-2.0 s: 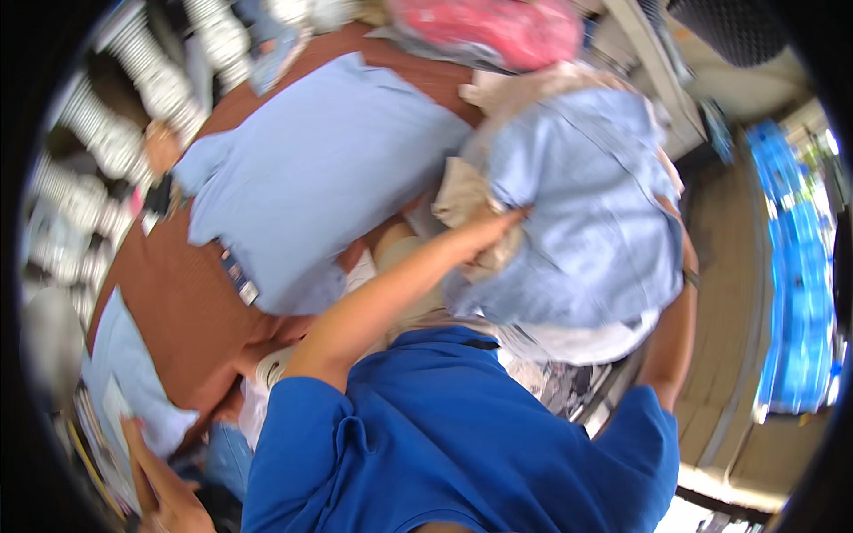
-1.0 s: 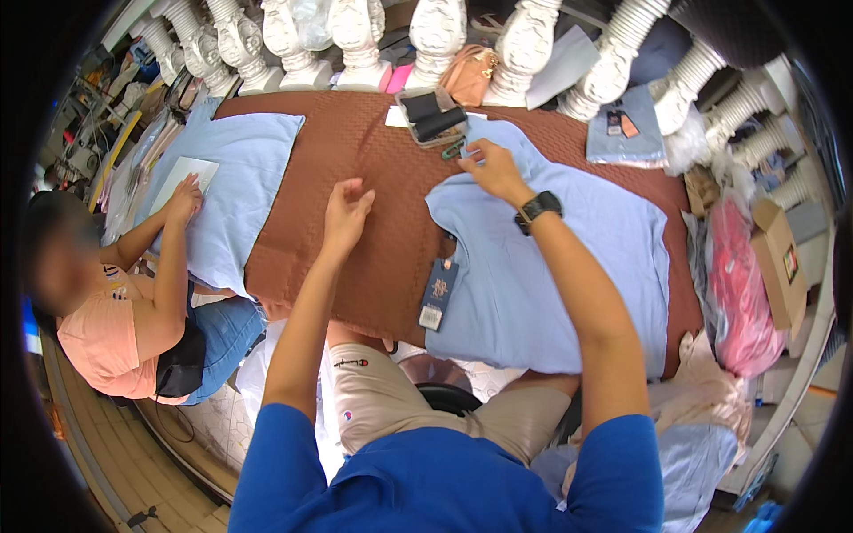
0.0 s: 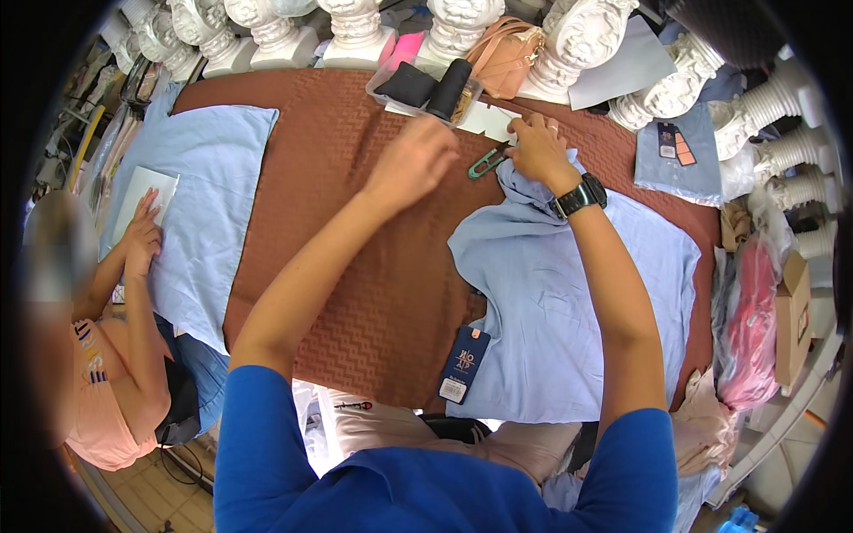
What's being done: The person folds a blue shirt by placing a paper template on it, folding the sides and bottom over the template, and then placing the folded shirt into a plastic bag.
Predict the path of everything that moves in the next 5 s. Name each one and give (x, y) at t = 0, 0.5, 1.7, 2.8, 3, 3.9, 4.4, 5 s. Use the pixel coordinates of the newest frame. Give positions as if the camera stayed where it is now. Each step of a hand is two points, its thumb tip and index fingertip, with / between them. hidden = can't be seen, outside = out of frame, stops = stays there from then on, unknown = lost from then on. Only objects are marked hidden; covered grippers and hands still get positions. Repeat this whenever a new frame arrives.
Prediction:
light blue shirt: (566, 306) (560, 301) (548, 297) (541, 286) (538, 281) (535, 264) (545, 290) (541, 274)
green thread snips: (485, 164) (475, 131) (465, 127) stops
left hand: (452, 154)/(447, 146) (485, 171)/(478, 156) (380, 387)/(374, 386) (506, 93)/(489, 75) (503, 80)/(492, 58) (376, 232)/(363, 229) (405, 361)/(384, 354) (441, 168)/(425, 158)
right hand: (516, 146)/(519, 138) (550, 97)/(553, 97) (655, 341)/(656, 340) (684, 230)/(684, 234) (682, 215)/(688, 215) (652, 365)/(656, 368) (657, 367)/(663, 363) (628, 277)/(647, 255)

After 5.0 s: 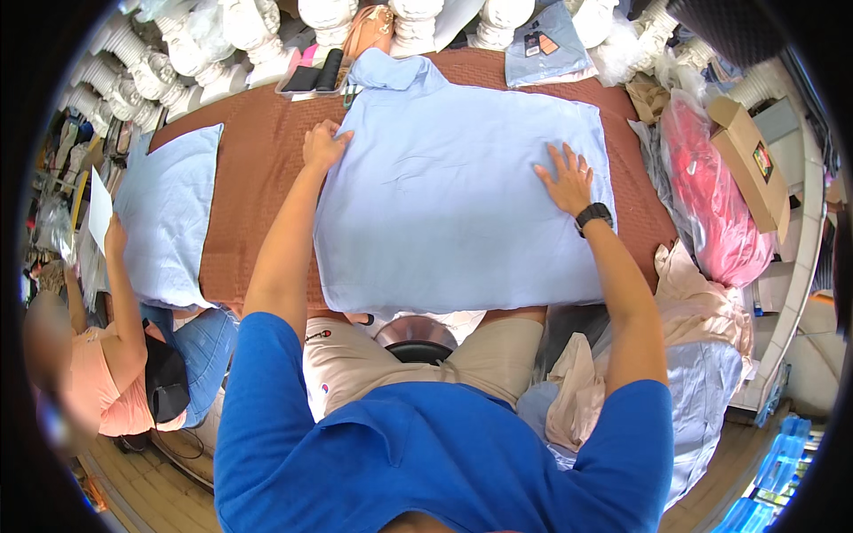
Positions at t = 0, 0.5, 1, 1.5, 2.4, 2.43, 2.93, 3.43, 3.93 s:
pile of blue and cream shirts: (673, 373) (673, 373) (673, 373) (673, 373) (627, 375) (625, 380) (663, 386) (652, 371) (659, 373)
left hand: (345, 128)/(333, 127) (409, 132)/(401, 106) (408, 202)/(394, 167) (425, 258)/(416, 216) (446, 218)/(432, 174) (477, 230)/(468, 181) (616, 449)/(653, 423) (614, 452)/(650, 425) (611, 453)/(646, 425)
right hand: (538, 168)/(553, 146) (544, 138)/(562, 122) (563, 201)/(591, 191) (574, 244)/(605, 245) (713, 346)/(722, 348) (708, 347)/(715, 352) (747, 361)/(751, 358) (724, 363)/(724, 364) (737, 353)/(734, 356)

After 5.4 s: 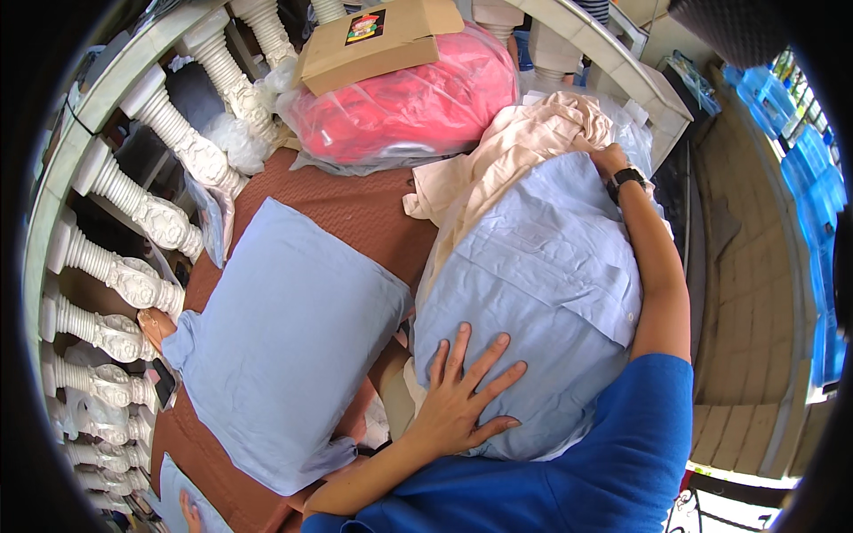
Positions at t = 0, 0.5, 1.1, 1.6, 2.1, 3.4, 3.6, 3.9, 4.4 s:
paper folding template: hidden (628, 121) (318, 192) (282, 378) (297, 375) stops
clear plastic bag: hidden (628, 121) (319, 187) (276, 388) (291, 391) (291, 395) stops
pile of blue and cream shirts: (530, 277) (536, 289) (491, 331) stops
left hand: (520, 423)/(524, 366) (515, 424)/(523, 366) (222, 373)/(201, 334) (234, 425)/(216, 416) (238, 413)/(233, 409) (242, 425)/(242, 422) (242, 436)/(240, 433) (257, 444)/(246, 434) (255, 456)/(252, 453)
right hand: (591, 146)/(607, 151) (644, 112)/(648, 114) (382, 83)/(377, 69) (259, 312)/(258, 307) (238, 401)/(233, 402) (241, 407)/(242, 405) stops

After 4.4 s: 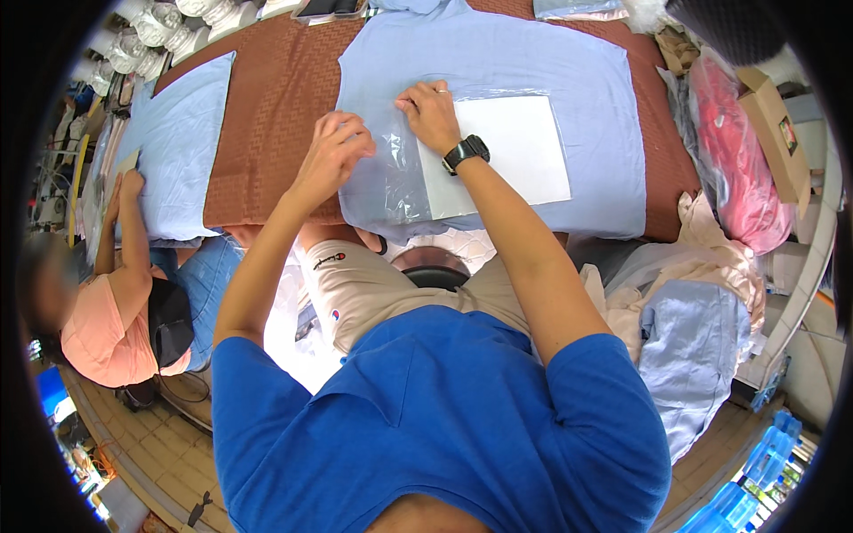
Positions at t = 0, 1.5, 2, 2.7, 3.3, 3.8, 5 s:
paper folding template: (497, 155) (494, 156) (494, 156) (488, 158) (474, 148) (421, 126) (424, 136)
clear plastic bag: (473, 156) (462, 158) (460, 157) (453, 159) (453, 150) (474, 124) (677, 180)
left hand: (367, 153)/(371, 147) (392, 236)/(404, 195) (351, 213)/(359, 207) (411, 143)/(392, 128) (389, 145)/(391, 144) (339, 115)/(344, 123) (350, 126)/(350, 135)
right hand: (400, 103)/(403, 102) (401, 101)/(403, 101) (401, 101)/(403, 98) (552, 136)/(568, 130) (550, 115)/(556, 119) (567, 91)/(574, 91) (698, 217)/(710, 197)

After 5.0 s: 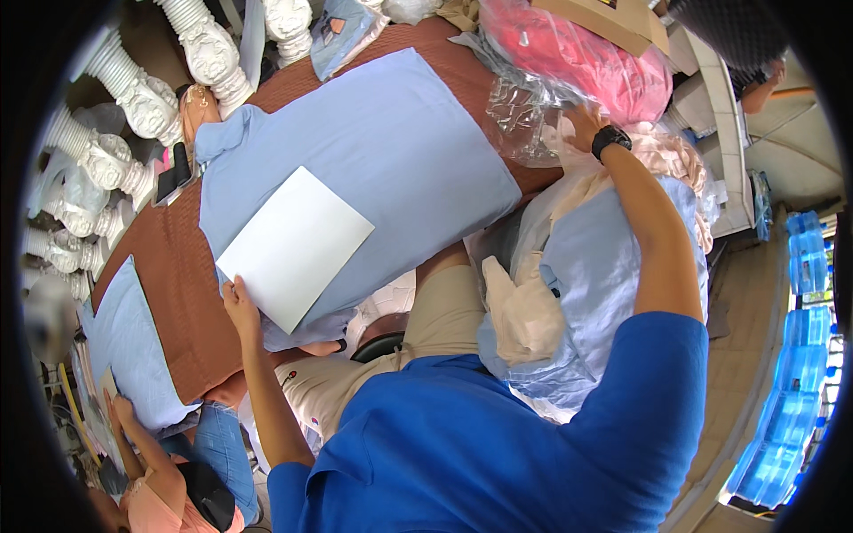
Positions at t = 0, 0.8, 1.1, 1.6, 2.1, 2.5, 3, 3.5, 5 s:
paper folding template: (296, 247) (249, 185) (224, 192) (268, 231) (265, 230) stops
clear plastic bag: (526, 123) (502, 138) stops
left hand: (236, 275)/(243, 281) (180, 225)/(183, 218) (155, 240)/(160, 223) (231, 270)/(222, 253) (230, 274)/(221, 257) (223, 280)/(214, 269) (243, 291)/(216, 267) (204, 289)/(188, 267) (229, 292)/(227, 296)
right hand: (573, 137)/(573, 111) (334, 135)/(332, 122) (299, 113)/(287, 99) (307, 187)/(289, 182) (299, 192)/(287, 185) (258, 256)/(247, 234) stops

